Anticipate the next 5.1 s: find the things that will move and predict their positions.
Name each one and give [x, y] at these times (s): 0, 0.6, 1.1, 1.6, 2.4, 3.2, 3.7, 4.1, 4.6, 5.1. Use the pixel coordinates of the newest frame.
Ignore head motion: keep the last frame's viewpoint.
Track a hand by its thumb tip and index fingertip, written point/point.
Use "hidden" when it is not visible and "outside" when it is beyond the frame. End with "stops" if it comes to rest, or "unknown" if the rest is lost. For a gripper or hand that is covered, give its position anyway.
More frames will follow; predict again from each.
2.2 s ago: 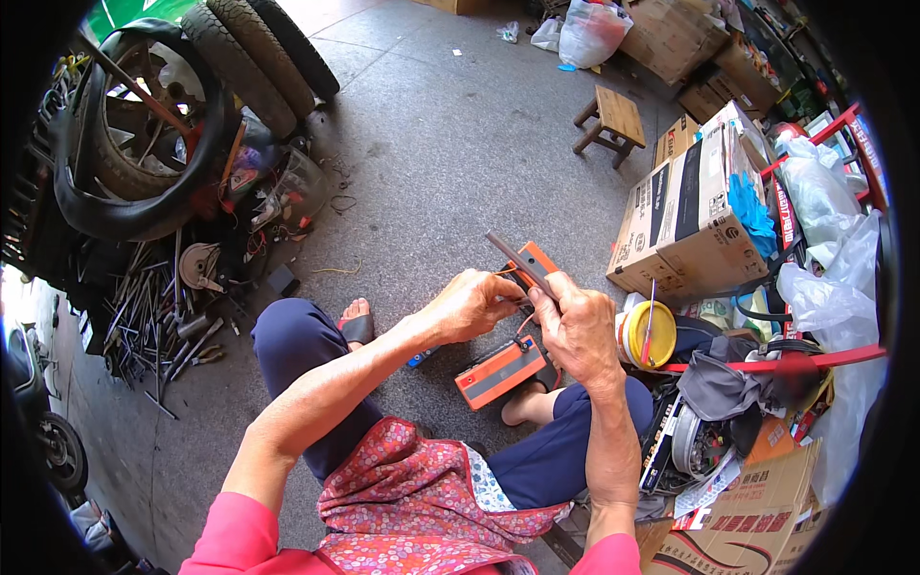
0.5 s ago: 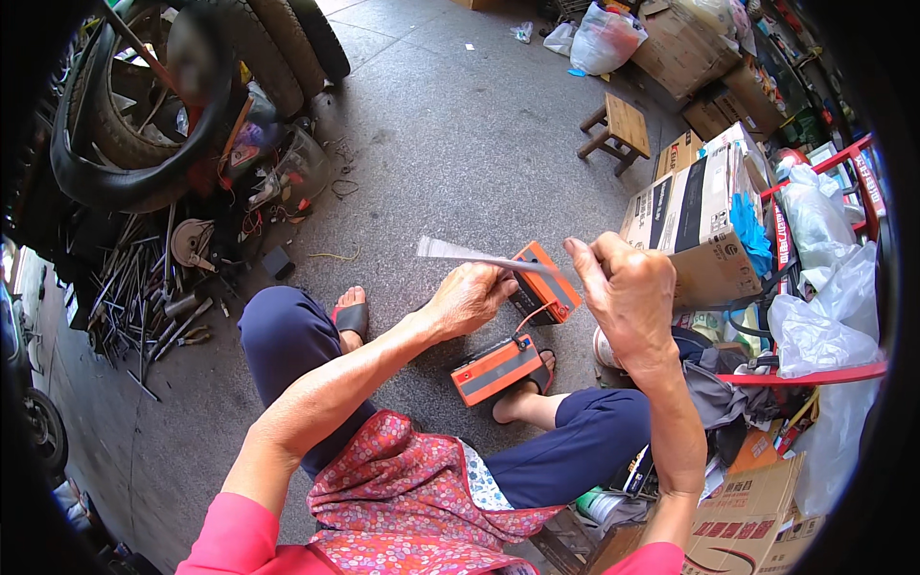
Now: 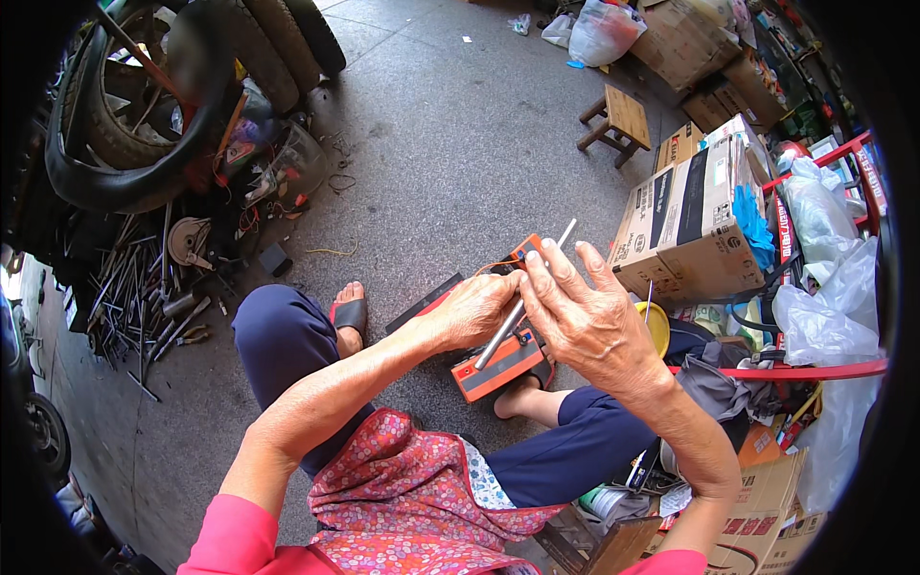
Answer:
metal T-handle socket wrench: [520, 299] [534, 282] [526, 262] [517, 250] [516, 282] [596, 233] [589, 232] [587, 232] [583, 220] [592, 216]
left hand: [527, 304]/[521, 292] [527, 294]/[524, 284] [532, 305]/[525, 300] [530, 304]/[524, 298] [514, 301]/[513, 297] [573, 252]/[566, 249] [566, 249]/[562, 246] [564, 249]/[559, 247] [570, 234]/[562, 234] [579, 235]/[575, 232]
right hand: [550, 315]/[536, 277] [572, 265]/[594, 279] [553, 313]/[539, 269] [549, 303]/[528, 265] [535, 294]/[538, 288] [622, 219]/[628, 208] [616, 217]/[619, 209] [610, 221]/[612, 212] [598, 206]/[600, 203] [634, 170]/[640, 187]

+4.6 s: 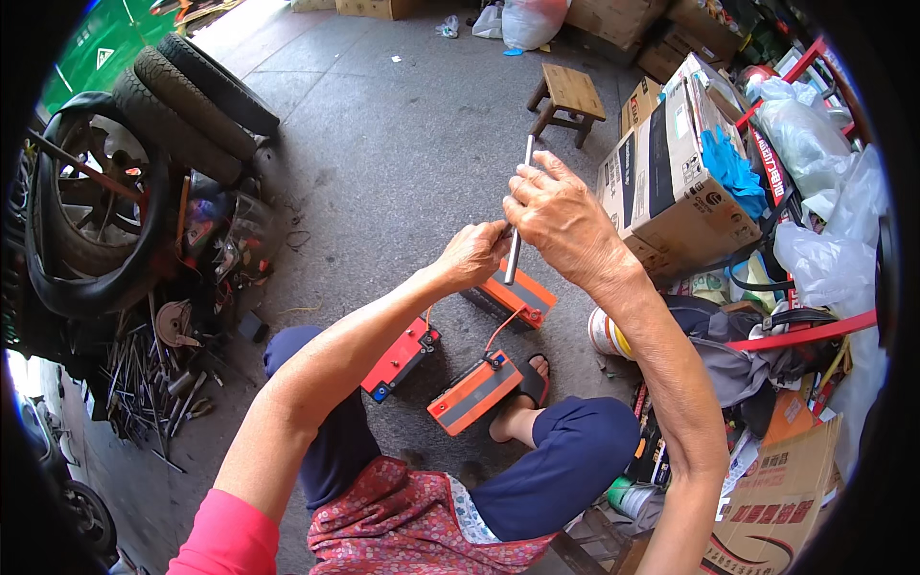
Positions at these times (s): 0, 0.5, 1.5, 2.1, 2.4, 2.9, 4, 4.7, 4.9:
right hand: [517, 211]/[520, 206] [535, 159]/[553, 176] [534, 185]/[547, 199] [555, 231]/[543, 209] [532, 215]/[532, 204] [533, 207]/[543, 198] [538, 215]/[539, 208] [514, 208]/[529, 215] [511, 206]/[527, 214]

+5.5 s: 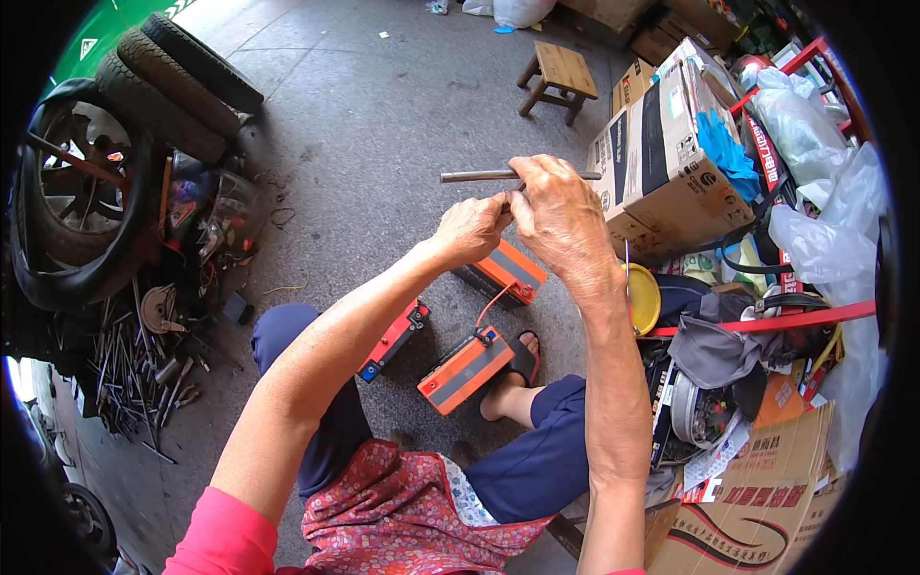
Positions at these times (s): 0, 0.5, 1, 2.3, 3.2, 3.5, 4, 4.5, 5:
metal T-handle socket wrench: [512, 194] [524, 204] [556, 259] [575, 280] [576, 267] [584, 272] [589, 255] [569, 253] [578, 253]
left hand: [509, 217]/[502, 213] [522, 219]/[511, 219] [523, 291]/[518, 284] [534, 287]/[545, 280] [560, 275]/[567, 268] [577, 287]/[576, 280] [592, 267]/[596, 248] [570, 276]/[583, 258] [588, 268]/[566, 264]
right hand: [522, 192]/[518, 169] [537, 191]/[534, 172] [623, 205]/[629, 194] [627, 251]/[634, 261] [602, 240]/[615, 238] [595, 226]/[594, 236] [635, 267]/[640, 247] [653, 259]/[680, 234] [664, 277]/[674, 283]

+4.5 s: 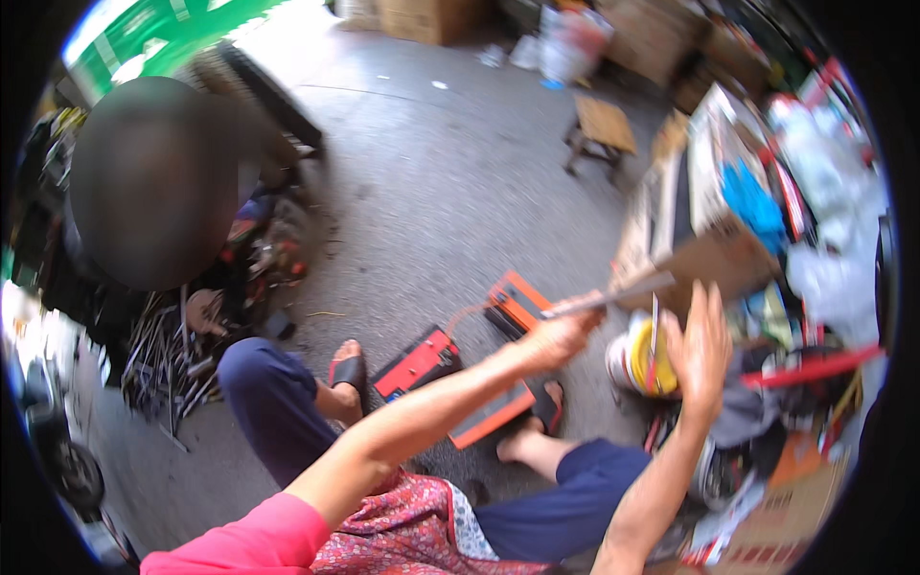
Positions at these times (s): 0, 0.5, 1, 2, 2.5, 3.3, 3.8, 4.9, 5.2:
metal T-handle socket wrench: [592, 306] [599, 306] [593, 297] [595, 303] [584, 297] [551, 299] [525, 279] [579, 431] [566, 440]
left hand: [591, 328]/[605, 311] [607, 320]/[586, 316] [591, 316]/[601, 300] [590, 321]/[594, 311] [600, 317]/[591, 315] [575, 296]/[570, 291] [548, 279]/[545, 271] [566, 437]/[583, 417] [564, 455]/[576, 428]
right hand: [668, 312]/[698, 287] [680, 331]/[692, 338] [703, 336]/[708, 349] [560, 359]/[562, 355] [541, 342]/[550, 336] [540, 338]/[549, 334] [551, 335]/[549, 329] [603, 450]/[610, 430] [597, 463]/[596, 451]

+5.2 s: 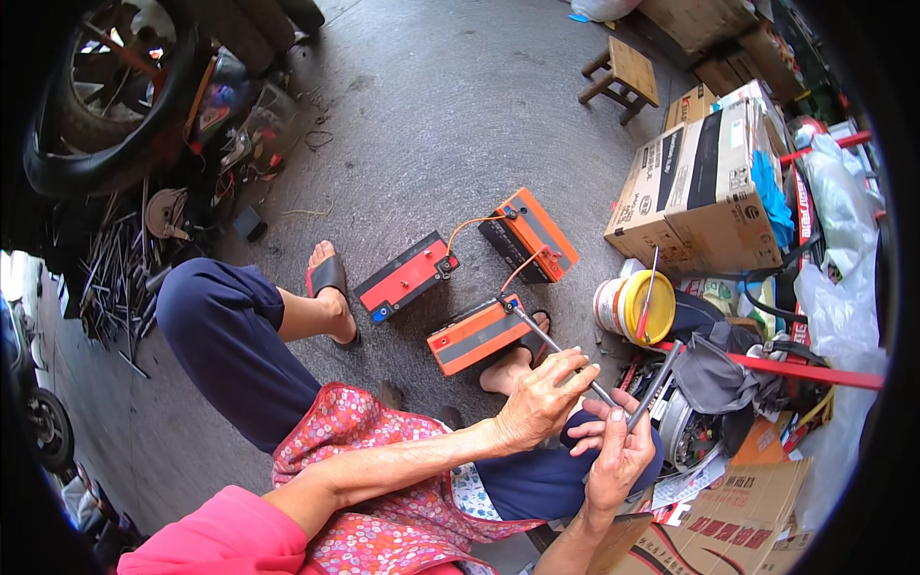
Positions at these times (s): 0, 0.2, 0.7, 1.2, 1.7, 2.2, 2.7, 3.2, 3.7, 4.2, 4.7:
metal T-handle socket wrench: [585, 378] [584, 369] [579, 358] [582, 330] [577, 311] [589, 324] [592, 321] [528, 293] [525, 281] [503, 279] [455, 262]
left hand: [577, 394]/[597, 366] [574, 386]/[595, 358] [572, 373]/[589, 346] [579, 342]/[586, 319] [574, 327]/[577, 306] [592, 336]/[594, 319] [568, 333]/[596, 316] [574, 303]/[551, 295] [557, 300]/[565, 297] [570, 295]/[535, 298] [499, 240]/[488, 272]
right hand: [622, 407]/[614, 393] [623, 397]/[615, 384] [615, 377]/[606, 367] [615, 336]/[605, 329] [602, 320]/[616, 279] [592, 354]/[614, 383] [686, 343]/[692, 348] [516, 330]/[522, 325] [491, 304]/[502, 296] stops

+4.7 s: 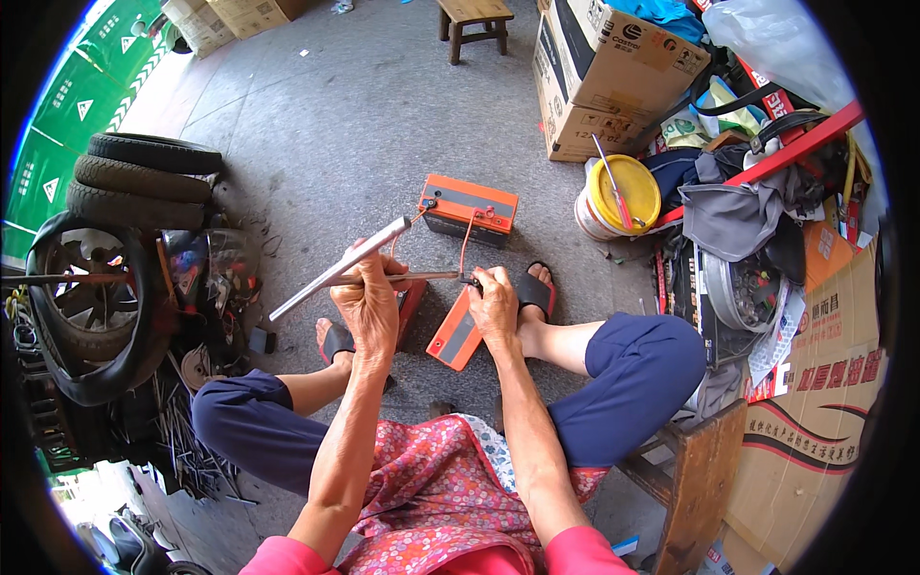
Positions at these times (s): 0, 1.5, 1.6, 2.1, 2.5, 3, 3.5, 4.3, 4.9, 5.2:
metal T-handle socket wrench: [388, 277] [339, 364] [338, 365] [345, 367] [346, 368] [349, 372] [341, 367] [360, 366] [358, 365] [368, 370]
short red-orange jumper cable: [464, 243] [383, 366] [382, 367] [395, 373] [393, 371] [390, 362] [382, 352] [401, 364] [378, 359] [386, 365]
left hand: [364, 246]/[398, 271] [354, 330]/[364, 333] [355, 331]/[365, 334] [359, 344]/[363, 338] [360, 344]/[363, 339] [364, 352]/[368, 347] [357, 350]/[363, 347] [362, 348]/[371, 342] [367, 351]/[371, 343] [381, 358]/[384, 348]
right hand: [472, 286]/[475, 273] [441, 391]/[429, 380] [441, 393]/[428, 382] [441, 368]/[435, 361] [468, 298]/[471, 299] [497, 268]/[497, 260] [502, 274]/[503, 269] [412, 298]/[412, 287] [373, 344]/[374, 339] [382, 351]/[382, 346]

